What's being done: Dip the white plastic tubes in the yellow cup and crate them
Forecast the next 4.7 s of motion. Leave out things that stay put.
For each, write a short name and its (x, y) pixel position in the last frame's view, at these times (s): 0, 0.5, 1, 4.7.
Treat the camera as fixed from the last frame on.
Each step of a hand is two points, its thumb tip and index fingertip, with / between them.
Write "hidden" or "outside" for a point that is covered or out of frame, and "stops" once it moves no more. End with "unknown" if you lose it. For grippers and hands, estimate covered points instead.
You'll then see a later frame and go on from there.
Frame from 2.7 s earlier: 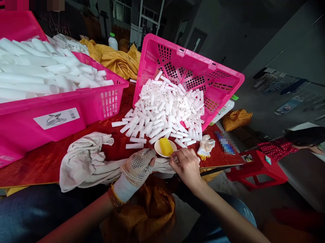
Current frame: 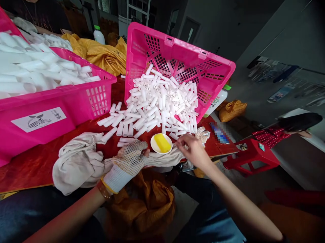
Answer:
beige cloth: (94, 165) (94, 165) (93, 170) (102, 164)
right hand: (177, 141)/(177, 142) (170, 152)/(170, 156) (166, 151)/(166, 154) (171, 144)/(166, 146)

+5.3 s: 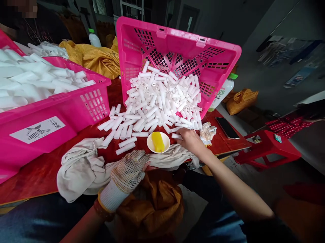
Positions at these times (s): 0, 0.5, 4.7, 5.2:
white plastic tube: (177, 136) (174, 137) hidden (177, 151)
left hand: (145, 162)/(149, 156) (160, 160)/(155, 157) outside outside

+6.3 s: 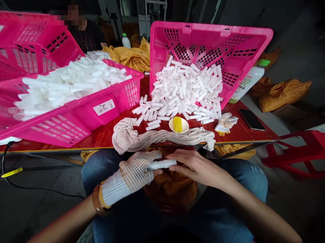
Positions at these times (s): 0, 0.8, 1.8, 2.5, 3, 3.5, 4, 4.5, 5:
white plastic tube: (168, 163) (159, 168) hidden hidden hidden hidden hidden hidden hidden
white plastic tube: (153, 127) (153, 127) (153, 127) (153, 127) (150, 128) (184, 113) (184, 123) stops
orange woven sack: (170, 189) (170, 189) (167, 181) (172, 182) (175, 181) stops
left hand: (160, 170)/(160, 158) (170, 184)/(165, 178) (163, 166)/(163, 160) unknown
right hand: (171, 168)/(163, 155) (163, 169)/(154, 160) (170, 165)/(170, 156) (189, 157)/(189, 151) (157, 129)/(152, 129) (182, 117)/(179, 115) (189, 126)/(184, 120) stops

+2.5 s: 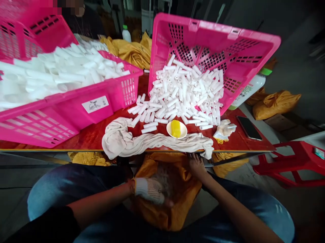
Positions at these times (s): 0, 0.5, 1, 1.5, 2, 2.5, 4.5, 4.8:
white plastic tube: (149, 130) (145, 131) (184, 117) (183, 128) (181, 129) (181, 128) (177, 140) (177, 149)
translucent white plastic sleeve: hidden hidden hidden hidden hidden hidden (132, 124) (156, 143)
right hand: (185, 163)/(184, 155) (153, 133)/(148, 132) (182, 122)/(178, 119) (188, 131)/(183, 125) (186, 133)/(180, 126) (185, 132)/(180, 125) (183, 146)/(175, 143) (182, 154)/(175, 147)

